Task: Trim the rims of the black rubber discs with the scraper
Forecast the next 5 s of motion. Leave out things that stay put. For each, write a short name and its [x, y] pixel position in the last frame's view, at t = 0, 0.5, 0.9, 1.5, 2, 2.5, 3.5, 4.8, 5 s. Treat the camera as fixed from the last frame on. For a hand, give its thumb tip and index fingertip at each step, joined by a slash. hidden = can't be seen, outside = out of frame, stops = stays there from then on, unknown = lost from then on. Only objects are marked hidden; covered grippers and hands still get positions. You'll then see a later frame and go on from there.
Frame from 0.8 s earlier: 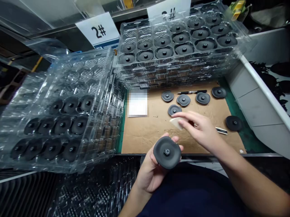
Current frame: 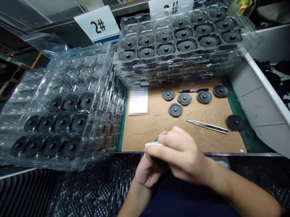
cream wedge-shaped scraper: [152, 146] [171, 129] [171, 131] [178, 139] [174, 134] [163, 130] [190, 129] [171, 133] [173, 135]
black rubber disc: [159, 156] [153, 146] [159, 148] [151, 142] [154, 140] [157, 140] [152, 139] [150, 139] [153, 139]
left hand: [151, 148]/[161, 139] [140, 148]/[153, 133] [148, 156]/[157, 132] [143, 153]/[145, 129] [144, 148]/[150, 127] [155, 157]/[148, 129] [155, 148]/[144, 126] [135, 145]/[146, 127] [144, 145]/[144, 125]
right hand: [166, 143]/[155, 143] [172, 128]/[167, 125] [175, 137]/[166, 128] [176, 142]/[169, 136] [174, 136]/[168, 132] [174, 145]/[162, 138] [187, 134]/[181, 124] [171, 137]/[166, 133] [176, 136]/[171, 132]

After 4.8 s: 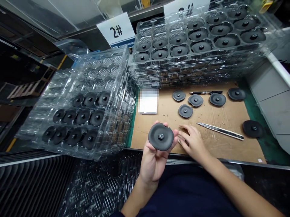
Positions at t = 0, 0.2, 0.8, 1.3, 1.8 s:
black rubber disc: [161, 137] [164, 137] [181, 145] [185, 152] [166, 164]
left hand: [148, 141]/[158, 124] [156, 141]/[156, 123] [190, 160]/[167, 125] [196, 173]/[173, 124] [172, 170]/[161, 168]
right hand: [180, 138]/[175, 133] [186, 137]/[180, 132] [192, 147]/[187, 138] [194, 158]/[196, 152] [190, 142]/[189, 143]

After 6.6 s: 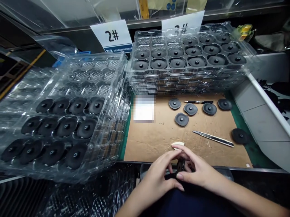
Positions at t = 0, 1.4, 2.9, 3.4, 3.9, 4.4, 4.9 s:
cream wedge-shaped scraper: [178, 144] hidden [179, 146] [181, 153] [186, 145] [192, 146] [175, 157]
black rubber disc: [180, 167] [161, 144] [185, 160] [170, 144] [166, 144] [173, 146] [174, 149]
left hand: [189, 194]/[183, 153] [159, 159]/[156, 132] [181, 167]/[183, 147] [162, 145]/[169, 135] [159, 145]/[163, 134] [169, 151]/[167, 135] [176, 154]/[169, 136]
right hand: [175, 176]/[172, 147] [174, 185]/[161, 179] [189, 150]/[177, 145] [184, 158]/[179, 150] [186, 146]/[181, 140] [191, 148]/[184, 140] [186, 162]/[175, 156]

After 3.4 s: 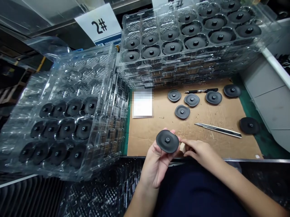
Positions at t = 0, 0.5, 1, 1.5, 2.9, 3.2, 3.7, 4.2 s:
cream wedge-shaped scraper: [183, 147] [186, 140] [191, 143] [170, 158] [178, 159] [176, 158] [193, 134] [190, 144]
black rubber disc: [167, 141] [163, 141] [169, 143] [170, 147] [166, 149] [164, 149] [160, 140] [159, 138]
left hand: [158, 143]/[167, 131] [154, 143]/[160, 130] [164, 150]/[164, 132] [172, 153]/[165, 133] [165, 154]/[160, 135] [163, 154]/[158, 136] [151, 143]/[157, 132] [152, 140]/[157, 130]
right hand: [186, 152]/[180, 144] [185, 141]/[180, 135] [189, 145]/[181, 137] [181, 162]/[168, 157] [185, 162]/[172, 157] [184, 161]/[171, 157] [192, 134]/[186, 131] [189, 146]/[186, 142]

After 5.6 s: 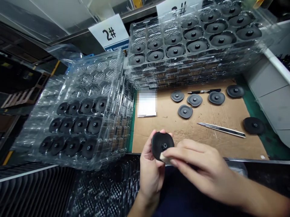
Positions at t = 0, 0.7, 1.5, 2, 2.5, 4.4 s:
cream wedge-shaped scraper: [165, 158] [183, 134] [152, 159] [160, 144] [166, 132] [177, 134]
left hand: [169, 156]/[157, 132] [163, 152]/[154, 134] unknown
right hand: [175, 156]/[163, 151] [187, 137]/[179, 133] [175, 158]/[158, 161] [174, 150]/[160, 147] [169, 138]/[161, 132] [197, 147]/[191, 144]

